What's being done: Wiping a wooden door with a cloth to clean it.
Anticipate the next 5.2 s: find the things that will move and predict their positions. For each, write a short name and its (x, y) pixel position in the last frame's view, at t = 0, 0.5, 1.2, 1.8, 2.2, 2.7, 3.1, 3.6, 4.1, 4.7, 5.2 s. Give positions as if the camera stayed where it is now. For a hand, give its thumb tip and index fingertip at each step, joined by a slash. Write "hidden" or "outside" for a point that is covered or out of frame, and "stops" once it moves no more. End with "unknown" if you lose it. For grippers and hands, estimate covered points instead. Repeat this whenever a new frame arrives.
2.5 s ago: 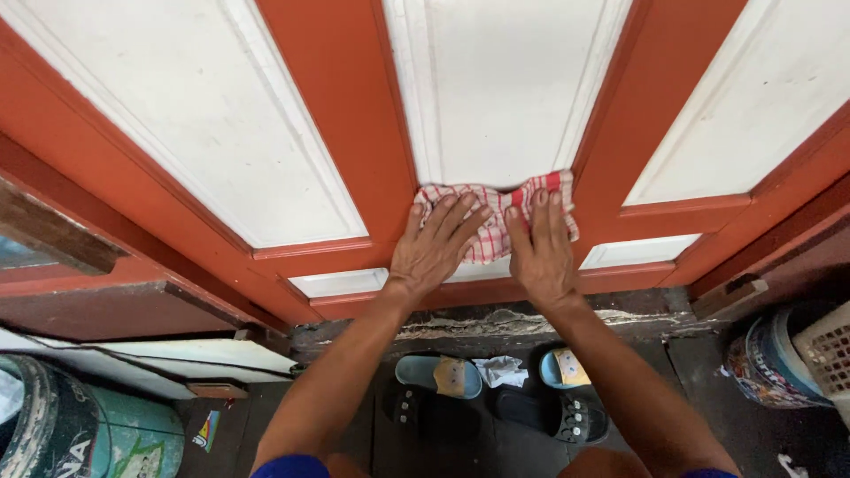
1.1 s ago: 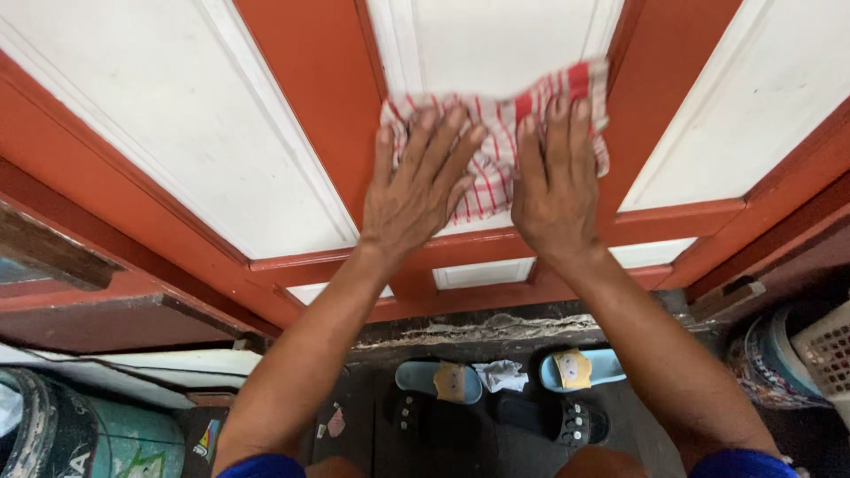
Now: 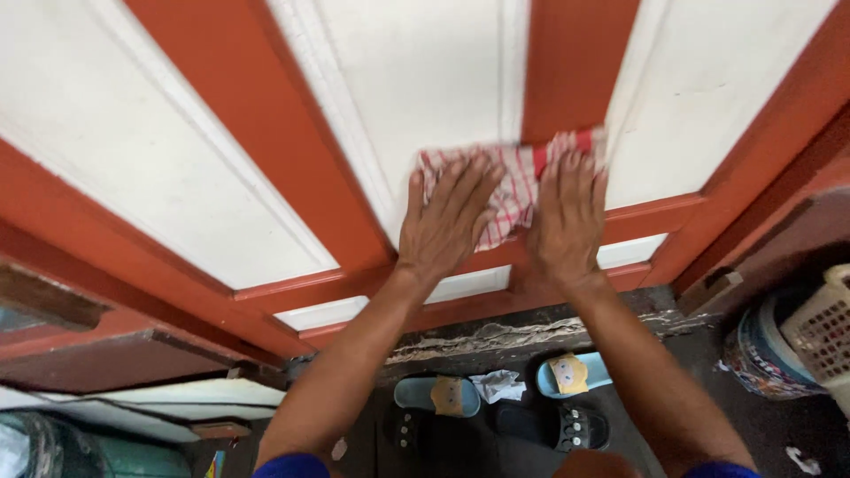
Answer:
red and white checked cloth: (513, 186) outside (528, 218) (605, 150) (684, 10) (653, 55) (603, 185) (608, 184) (724, 11) (683, 108) (586, 237)
left hand: (491, 213)/(496, 168) (555, 44)/outside (503, 244)/(509, 211) (573, 185)/(590, 141) (655, 55)/outside (614, 107)/(635, 32) (572, 216)/(590, 177) (579, 217)/(595, 176) (682, 53)/outside (637, 142)/(679, 85) (545, 262)/(567, 233)
right hand: (542, 204)/(550, 167) (635, 17)/outside (556, 227)/(554, 195) (622, 173)/(653, 135) (721, 46)/outside (689, 73)/(727, 13) (630, 196)/(644, 163) (623, 204)/(645, 167) (755, 43)/outside (691, 124)/(743, 82) (587, 250)/(616, 214)

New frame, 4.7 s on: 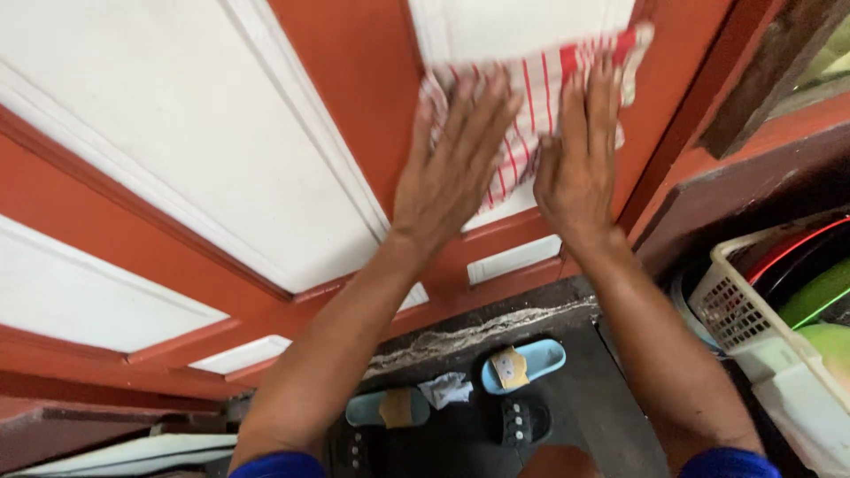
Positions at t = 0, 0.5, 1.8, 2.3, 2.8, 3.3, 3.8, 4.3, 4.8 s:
red and white checked cloth: (529, 117) (495, 246) (363, 144) (341, 233) (284, 264) (243, 255) (251, 227) (273, 216) (284, 219)
left hand: (498, 155)/(509, 99) (463, 275)/(474, 244) (344, 186)/(316, 140) (348, 270)/(296, 198) (226, 256)/(149, 192) (225, 223)/(145, 187) (199, 256)/(149, 238) (244, 262)/(206, 241) (259, 268)/(240, 253)
right hand: (550, 128)/(572, 86) (498, 258)/(518, 219) (387, 148)/(380, 105) (369, 212)/(357, 177) (299, 201)/(283, 193) (280, 287)/(262, 259) (256, 259)/(235, 217) (290, 238)/(259, 242) (271, 243)/(285, 190)

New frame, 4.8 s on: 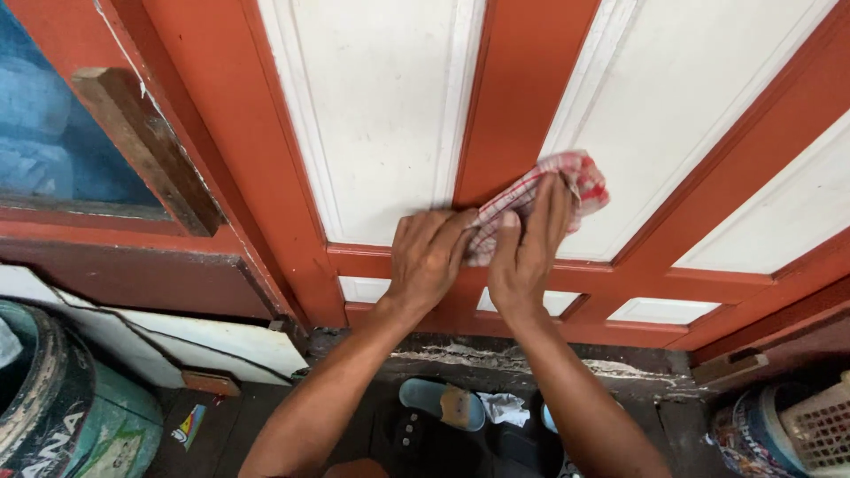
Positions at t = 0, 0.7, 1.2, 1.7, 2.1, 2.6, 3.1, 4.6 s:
red and white checked cloth: (534, 203) (522, 210) (554, 114) outside hidden hidden hidden hidden
left hand: (466, 229)/(468, 208) (445, 170)/(430, 127) (413, 85)/(392, 12) outside unknown
right hand: (511, 216)/(550, 180) (471, 225)/(527, 185) (472, 145)/(546, 79) outside unknown

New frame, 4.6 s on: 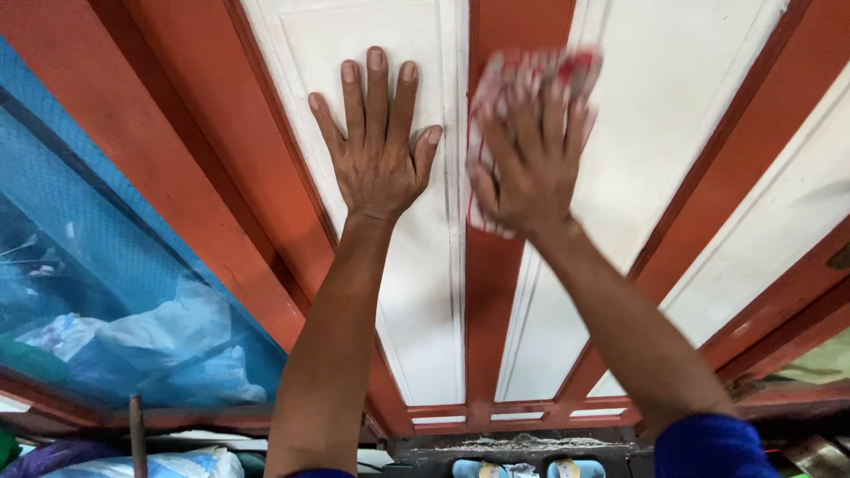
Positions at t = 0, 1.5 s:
red and white checked cloth: (529, 130) (518, 191)
left hand: (438, 124)/(408, 66) (409, 120)/(373, 62)
right hand: (474, 155)/(486, 105) (472, 215)/(486, 173)

